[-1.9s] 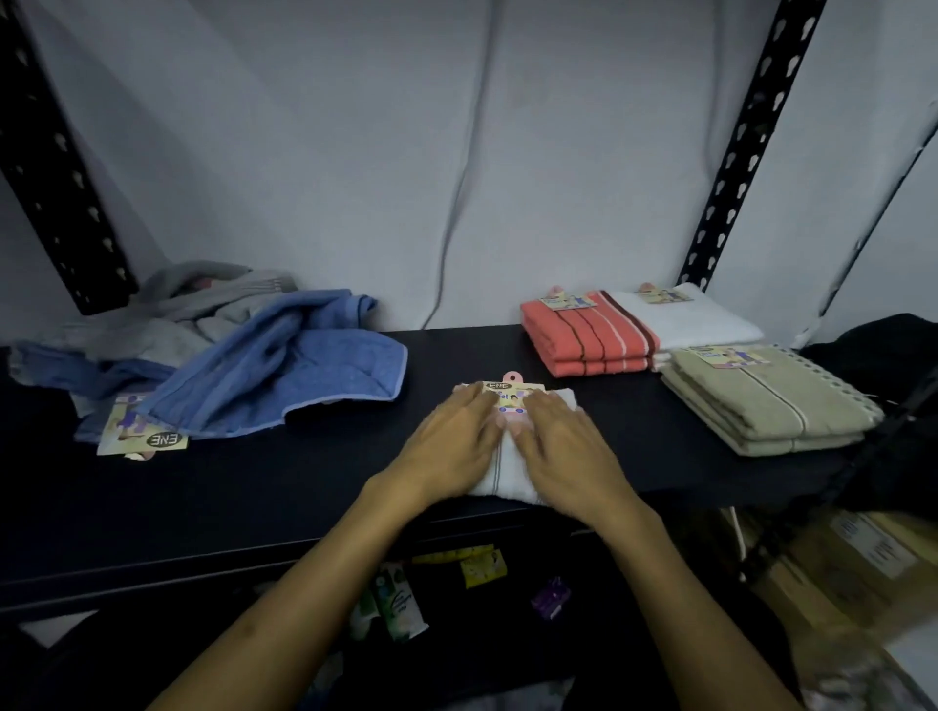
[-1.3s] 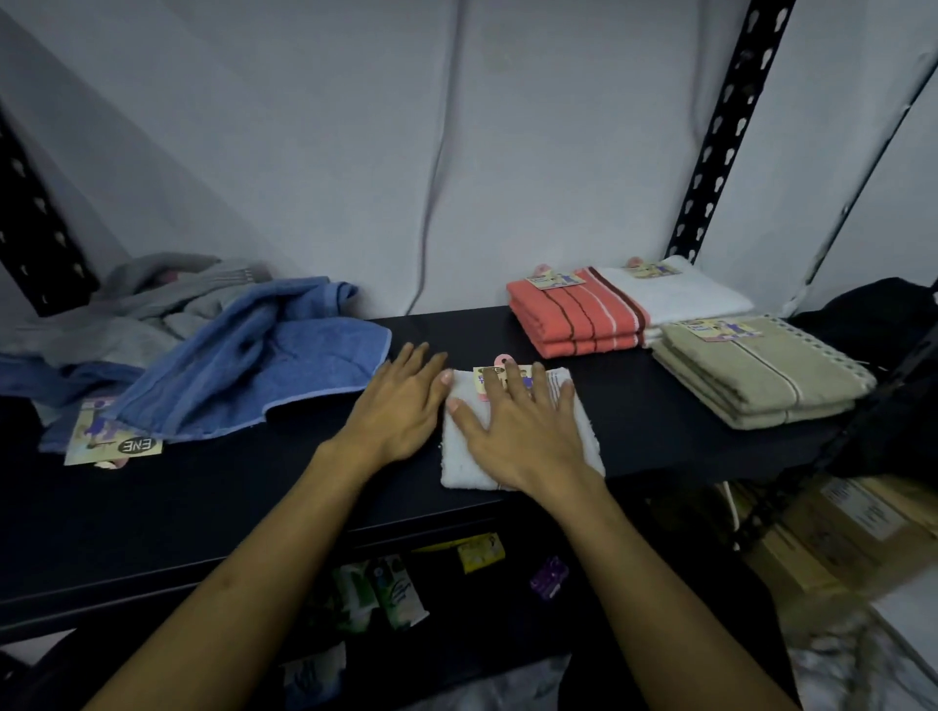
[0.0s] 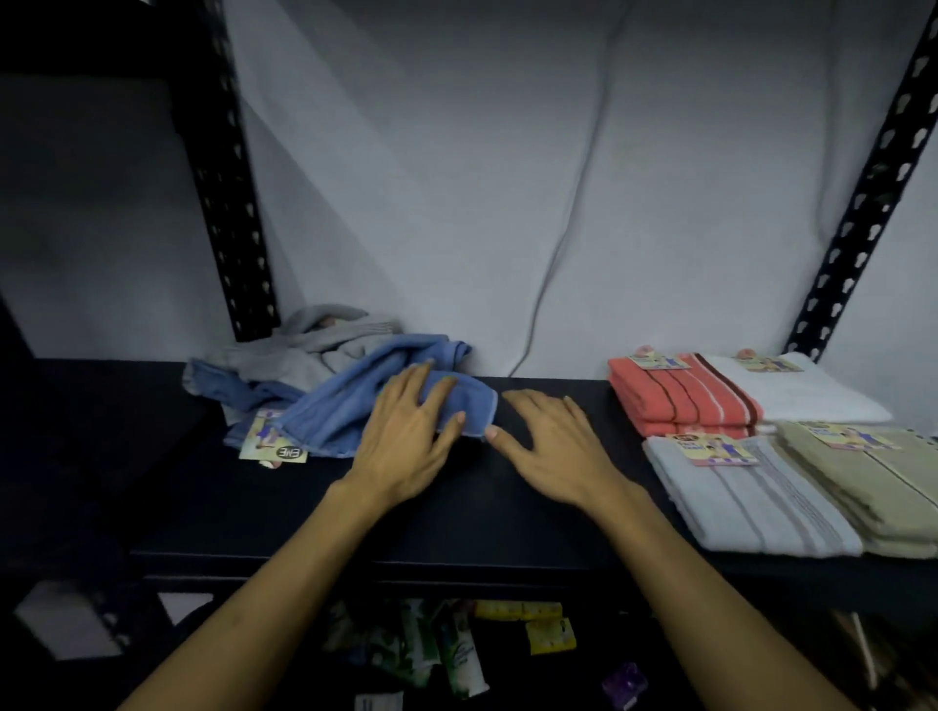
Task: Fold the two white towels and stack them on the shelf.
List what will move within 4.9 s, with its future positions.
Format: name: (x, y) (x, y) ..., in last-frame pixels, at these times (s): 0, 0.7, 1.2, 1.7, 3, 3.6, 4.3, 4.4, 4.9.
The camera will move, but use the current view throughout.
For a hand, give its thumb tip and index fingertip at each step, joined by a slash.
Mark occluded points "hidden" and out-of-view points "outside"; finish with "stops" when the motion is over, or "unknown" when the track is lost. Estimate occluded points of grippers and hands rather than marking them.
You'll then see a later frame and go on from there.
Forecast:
white striped face towel: (293, 355) (284, 355) (312, 345) (270, 246) (492, 446) (508, 434) (581, 406) (582, 405) (510, 324)
left hand: (458, 414)/(445, 382) (356, 367)/(346, 351) (282, 279)/(291, 281) (193, 129)/(214, 135) (474, 395)/(457, 378) (480, 405)/(480, 413) (473, 301)/(408, 320) (457, 287)/(396, 310) (387, 204)/(359, 246)
right hand: (490, 429)/(503, 393) (395, 412)/(399, 381) (370, 412)/(382, 381) (394, 392)/(415, 372) (537, 458)/(534, 437) (530, 470)/(527, 456) (662, 383)/(673, 391) (676, 398)/(697, 404) (692, 312)/(688, 318)

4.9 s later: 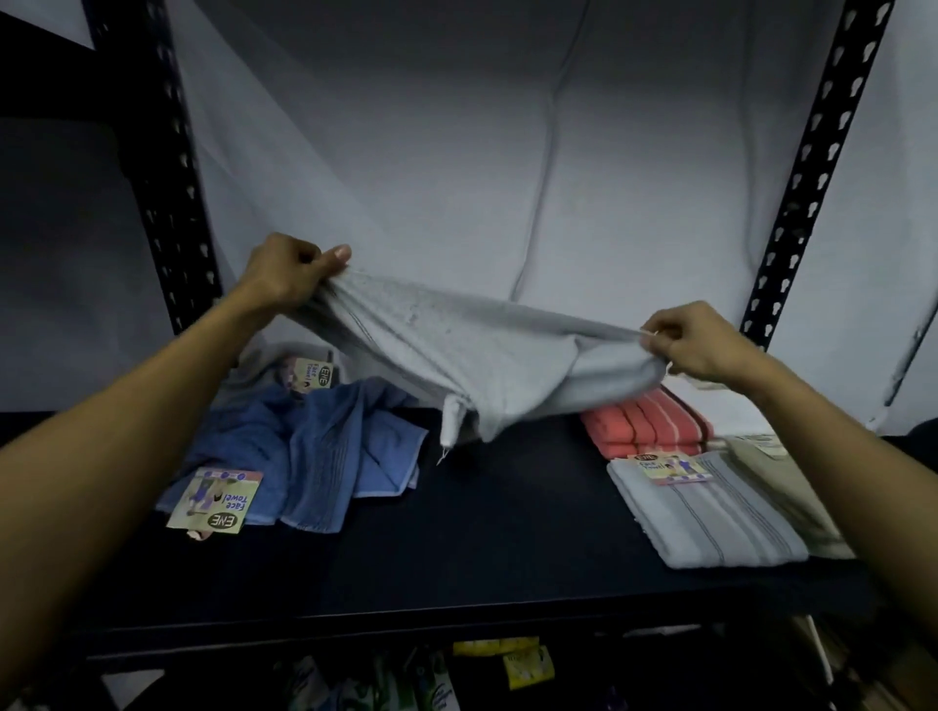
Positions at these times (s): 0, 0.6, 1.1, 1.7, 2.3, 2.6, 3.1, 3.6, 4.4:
white striped face towel: (476, 359) (456, 478) (490, 509) (507, 513) (519, 508) (520, 512) (497, 441) (470, 380) (499, 407)
left hand: (350, 247)/(322, 288) (351, 384)/(352, 383) (530, 509)/(526, 485) (526, 469)/(529, 476) (542, 483)/(544, 480) (542, 491)/(544, 478) (357, 410)/(351, 378) (317, 310)/(334, 305) (405, 395)/(389, 393)
right hand: (645, 341)/(642, 347) (537, 600)/(532, 591) (594, 579)/(567, 546) (597, 531)/(590, 529) (576, 489)/(568, 446) (574, 478)/(564, 466) (627, 364)/(627, 361) (622, 278)/(614, 267) (619, 342)/(617, 346)

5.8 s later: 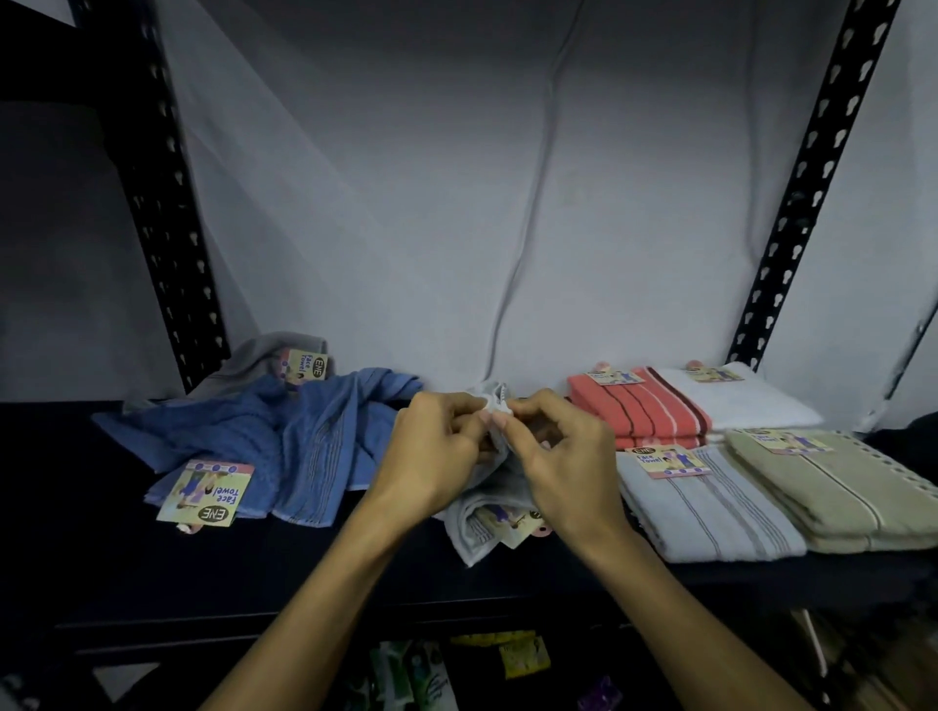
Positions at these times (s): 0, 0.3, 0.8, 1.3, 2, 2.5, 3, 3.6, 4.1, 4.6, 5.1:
white striped face towel: (491, 491) (488, 487) (508, 512) (480, 473) (499, 353) (524, 395) (475, 488) (438, 515) (408, 528) (431, 528) (425, 523)
left hand: (483, 406)/(498, 408) (489, 434)/(483, 427) (481, 497)/(491, 470) (440, 365)/(448, 359) (455, 210)/(457, 207) (453, 368)/(456, 359) (347, 517)/(380, 500) (351, 559)/(370, 506) (526, 498)/(526, 469) (359, 493)/(349, 455) (491, 486)/(473, 449)
right hand: (501, 415)/(505, 420) (528, 432)/(494, 431) (528, 498)/(532, 475) (554, 438)/(574, 430) (575, 255)/(596, 247) (601, 376)/(589, 375) (455, 595)/(414, 569) (550, 535)/(528, 540) (528, 505)/(525, 471) (541, 511)/(533, 473) (508, 495)/(516, 474)

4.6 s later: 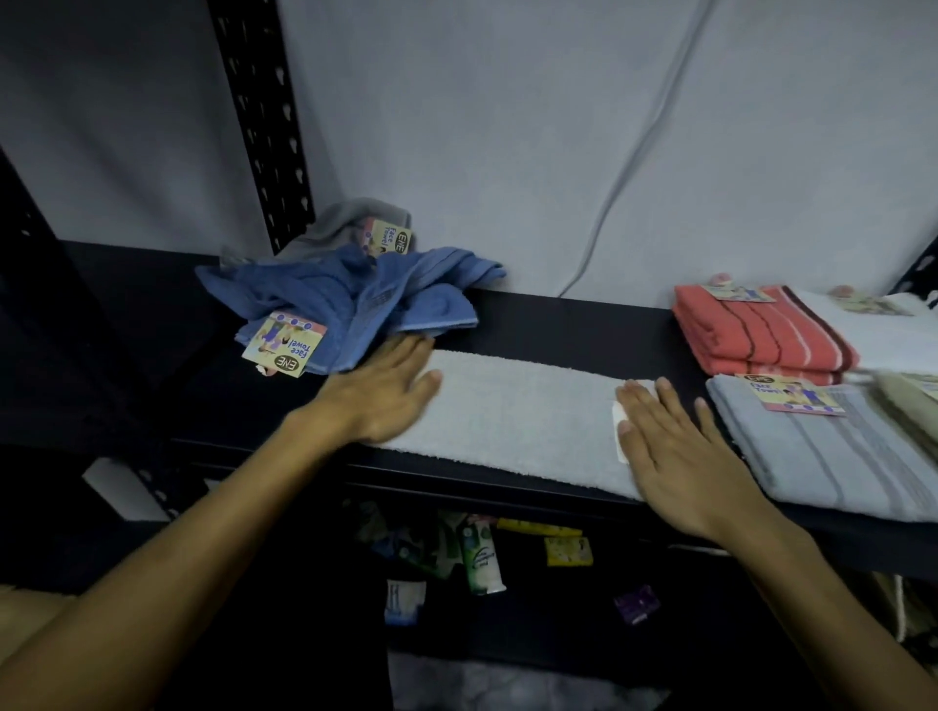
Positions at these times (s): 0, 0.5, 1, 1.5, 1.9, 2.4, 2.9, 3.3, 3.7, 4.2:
white striped face towel: (506, 418) (499, 412) (520, 395) (558, 402) (560, 394) (566, 397) (571, 399) (576, 401) (591, 400) (574, 373)
left hand: (437, 371)/(429, 334) (576, 386)/(559, 347) (479, 398)/(453, 347) (505, 431)/(504, 385) (527, 471)/(516, 393) (508, 509)/(518, 453) (492, 470)/(500, 443) (510, 463)/(503, 443) (512, 378)/(501, 381) (522, 316)/(510, 334)
right hand: (631, 420)/(624, 381) (594, 398)/(603, 380) (583, 348)/(584, 304) (549, 361)/(559, 329) (582, 389)/(577, 386) (621, 509)/(610, 469) (619, 496)/(622, 465) (642, 466)/(632, 464) (674, 420)/(658, 418) (621, 326)/(620, 328)

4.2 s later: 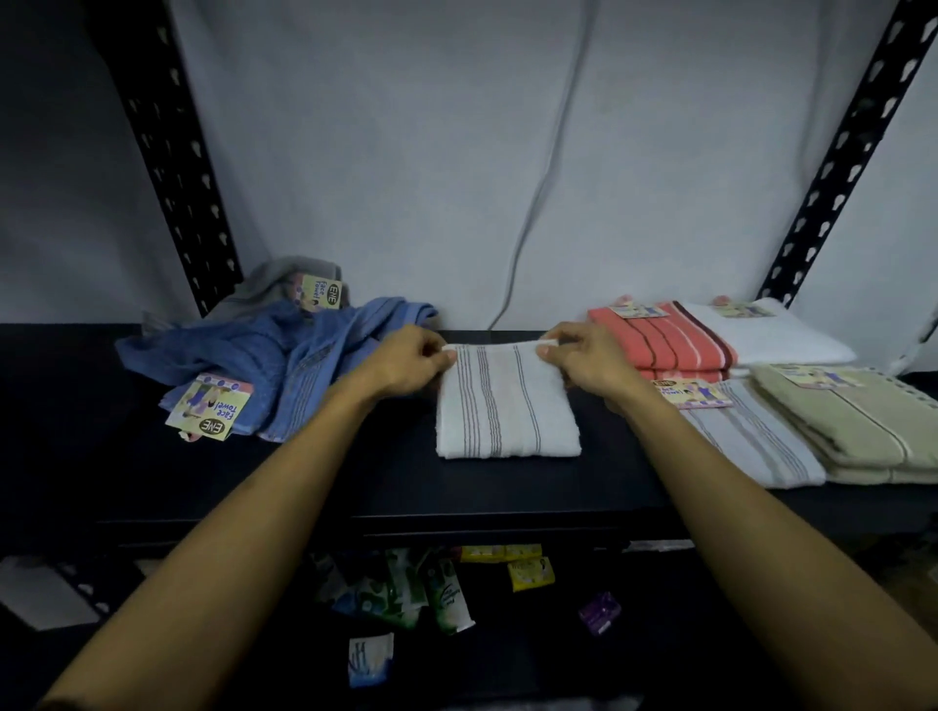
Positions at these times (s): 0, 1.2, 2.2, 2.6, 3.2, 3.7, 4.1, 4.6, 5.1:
white striped face towel: (506, 399) (500, 404) (503, 407) (484, 405) (497, 427) (517, 424) (512, 404) (508, 405) (530, 425)
left hand: (452, 352)/(443, 370) (455, 364)/(457, 364) (483, 383)/(484, 352) (464, 393)/(460, 360) (479, 435)/(479, 383) (507, 410)/(510, 414) (539, 335)/(516, 324) (489, 329)/(480, 333) (476, 386)/(453, 368)
right hand: (541, 352)/(540, 354) (534, 369)/(539, 377) (525, 378)/(530, 354) (502, 387)/(513, 358) (512, 490)/(512, 422) (547, 488)/(546, 421) (553, 379)/(567, 352) (566, 372)/(563, 363) (546, 368)/(544, 379)

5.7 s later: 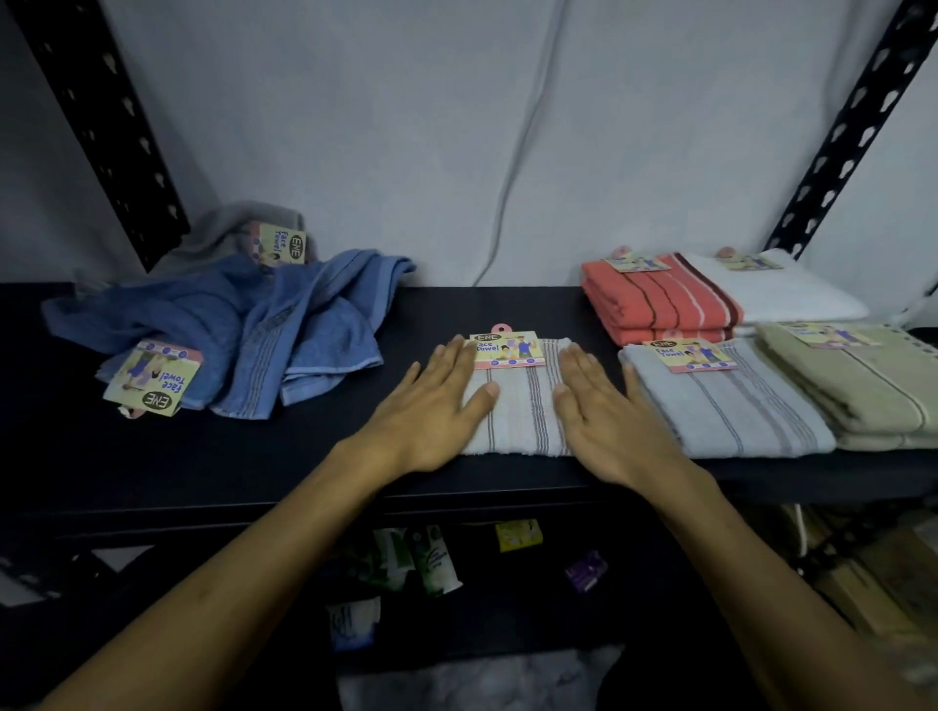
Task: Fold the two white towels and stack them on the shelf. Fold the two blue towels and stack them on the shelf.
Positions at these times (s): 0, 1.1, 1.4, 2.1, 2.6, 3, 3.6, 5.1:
white striped face towel: (519, 399) (558, 448) (580, 477) (734, 378) (723, 387) (734, 391) stops
gray face towel: (227, 236) (227, 236) (227, 236) (227, 236) (227, 236) (227, 236) (227, 236) (273, 162)
left hand: (493, 385)/(471, 339) (507, 390)/(489, 371) (518, 413)/(513, 396) (656, 334)/(626, 313) (652, 344)/(631, 342) (582, 346)/(558, 323) (318, 339)/(274, 304) (273, 101)/(236, 103)
right hand: (561, 388)/(566, 347) (603, 445)/(638, 444) (632, 477)/(659, 472) (796, 364)/(816, 362) (697, 354)/(704, 326) (662, 337)/(692, 323) (348, 319)/(372, 283) (263, 337)/(294, 303)

